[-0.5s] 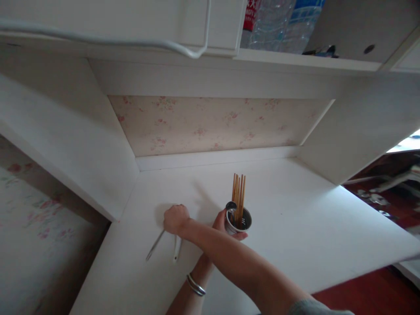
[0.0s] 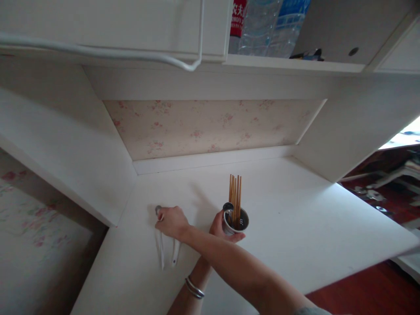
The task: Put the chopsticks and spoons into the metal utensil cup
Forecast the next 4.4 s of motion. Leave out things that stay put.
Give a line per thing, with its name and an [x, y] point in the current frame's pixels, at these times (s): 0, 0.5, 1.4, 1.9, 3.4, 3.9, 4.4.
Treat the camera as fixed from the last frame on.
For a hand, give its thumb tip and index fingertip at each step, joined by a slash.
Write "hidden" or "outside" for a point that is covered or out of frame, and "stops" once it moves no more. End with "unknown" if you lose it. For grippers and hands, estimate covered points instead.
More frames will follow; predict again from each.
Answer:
perforated metal utensil cup: [234, 223] [235, 223] [237, 223] [239, 223] [247, 225] [250, 224] [246, 225]
long thin metal spoon: [161, 237] [243, 195] [247, 202] [244, 206] stops
white ceramic soup spoon: [176, 249] [176, 249] [176, 249] [176, 249] [240, 202] [246, 214] [242, 221]
right hand: [161, 224]/[160, 221] [243, 192]/[260, 186] [244, 204]/[247, 202] [234, 229]/[241, 204] [235, 235]/[239, 210] stops

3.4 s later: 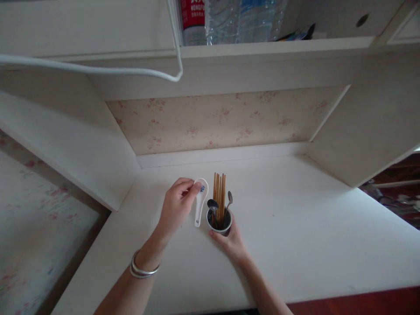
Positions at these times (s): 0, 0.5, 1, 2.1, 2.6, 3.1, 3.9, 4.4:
perforated metal utensil cup: [219, 222] [222, 222] [220, 223] [266, 185] [264, 186] [265, 186] [263, 189] [263, 189]
bunch of wooden chopsticks: [219, 195] [219, 195] [219, 195] [278, 166] [278, 166] [277, 166] [275, 169] [275, 169]
long thin metal spoon: [228, 205] [228, 205] [228, 205] [281, 176] stops
large metal spoon: [213, 209] [213, 209] [213, 209] [275, 175] stops
white ceramic soup spoon: [200, 199] [217, 211] [214, 218] [262, 178] stops
left hand: [199, 184]/[201, 188] [214, 210]/[217, 209] [207, 213]/[206, 208] [199, 218]/[202, 219] [200, 218]/[201, 220] [199, 219]/[201, 220] [200, 223]/[203, 222] [201, 224]/[204, 223]
right hand: [211, 231]/[221, 208] [210, 230]/[219, 207] [210, 232]/[219, 208] [256, 189]/[272, 182] [254, 192]/[270, 186] [257, 192]/[277, 185] [239, 226]/[241, 228] [211, 214]/[210, 224]

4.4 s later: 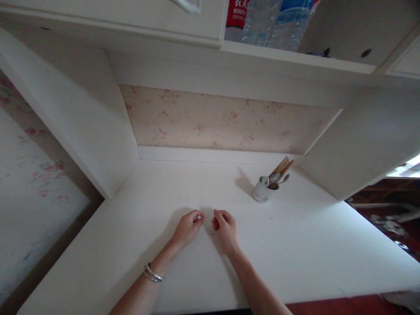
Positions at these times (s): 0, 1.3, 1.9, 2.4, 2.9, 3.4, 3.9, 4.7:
left hand: [203, 218]/[206, 218] [202, 229]/[209, 220] stops
right hand: [216, 209]/[213, 218] [200, 215]/[197, 219] [198, 214]/[195, 223] [199, 214]/[195, 224] [199, 217]/[194, 224] stops

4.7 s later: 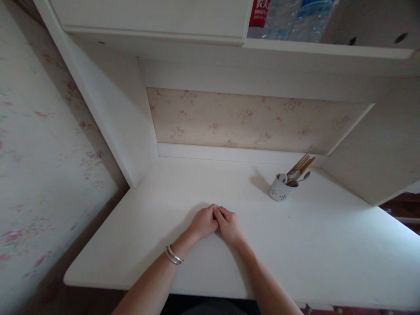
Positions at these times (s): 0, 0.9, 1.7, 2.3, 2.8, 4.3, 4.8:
perforated metal utensil cup: [281, 188] [281, 188] [281, 188] [281, 188] [279, 183] [210, 218] [213, 216]
bunch of wooden chopsticks: [299, 167] [299, 167] [299, 167] [299, 167] [299, 168] [190, 191] [184, 171]
white ceramic soup spoon: [283, 179] [283, 179] [283, 179] [283, 179] [280, 175] [187, 197] hidden
left hand: [215, 218]/[222, 214] [216, 218]/[222, 214] [216, 218]/[222, 214] [223, 215]/[222, 215] [223, 214]/[222, 213] [187, 182]/[184, 182] unknown
right hand: [215, 208]/[210, 215] [214, 208]/[210, 216] [214, 208]/[211, 217] [268, 190]/[278, 192] [268, 180]/[285, 179] [217, 210]/[202, 230] [220, 211]/[201, 220]

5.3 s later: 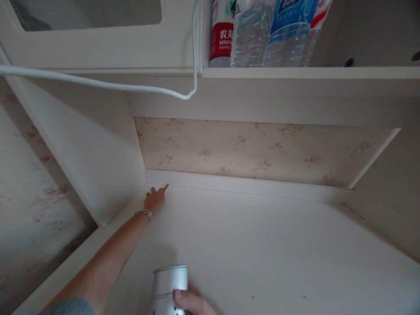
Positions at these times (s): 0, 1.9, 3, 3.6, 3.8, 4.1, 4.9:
perforated metal utensil cup: [169, 291] [184, 195] hidden [188, 190] stops
bunch of wooden chopsticks: [163, 190] [149, 201] stops
left hand: [166, 194]/[165, 192] [169, 251]/[159, 254] [170, 250]/[162, 252] [172, 250]/[163, 253] [172, 250]/[163, 254] [172, 250]/[163, 253] [172, 253]/[163, 257]
right hand: [178, 300]/[160, 292] [178, 201]/[190, 191] unknown

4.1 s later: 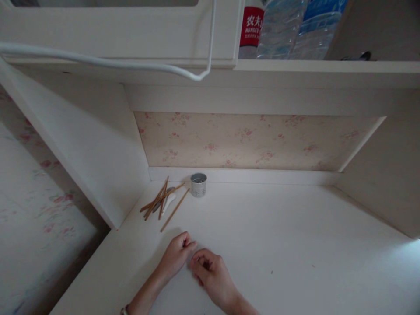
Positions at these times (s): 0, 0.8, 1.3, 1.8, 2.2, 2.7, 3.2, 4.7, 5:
bunch of wooden chopsticks: [159, 199] [159, 199] [159, 199] [159, 199] [159, 199] [159, 199] [159, 199] [152, 245] [147, 254]
white ceramic soup spoon: [169, 201] [169, 201] [169, 201] [169, 201] [169, 201] [169, 201] [169, 201] [168, 249] [166, 251]
left hand: [195, 242]/[186, 247] [194, 245]/[187, 249] [195, 245]/[187, 249] [195, 245]/[187, 250] [195, 245]/[187, 249] [194, 246]/[187, 249] [191, 226]/[186, 229] [170, 250]/[174, 237] [182, 267]/[190, 263]
right hand: [190, 261]/[190, 267] [188, 263]/[189, 268] [188, 267]/[188, 274] [189, 269]/[187, 276] [189, 269]/[188, 277] [189, 271]/[188, 277] [191, 270]/[186, 275] [192, 246]/[189, 244] [195, 196]/[200, 182]

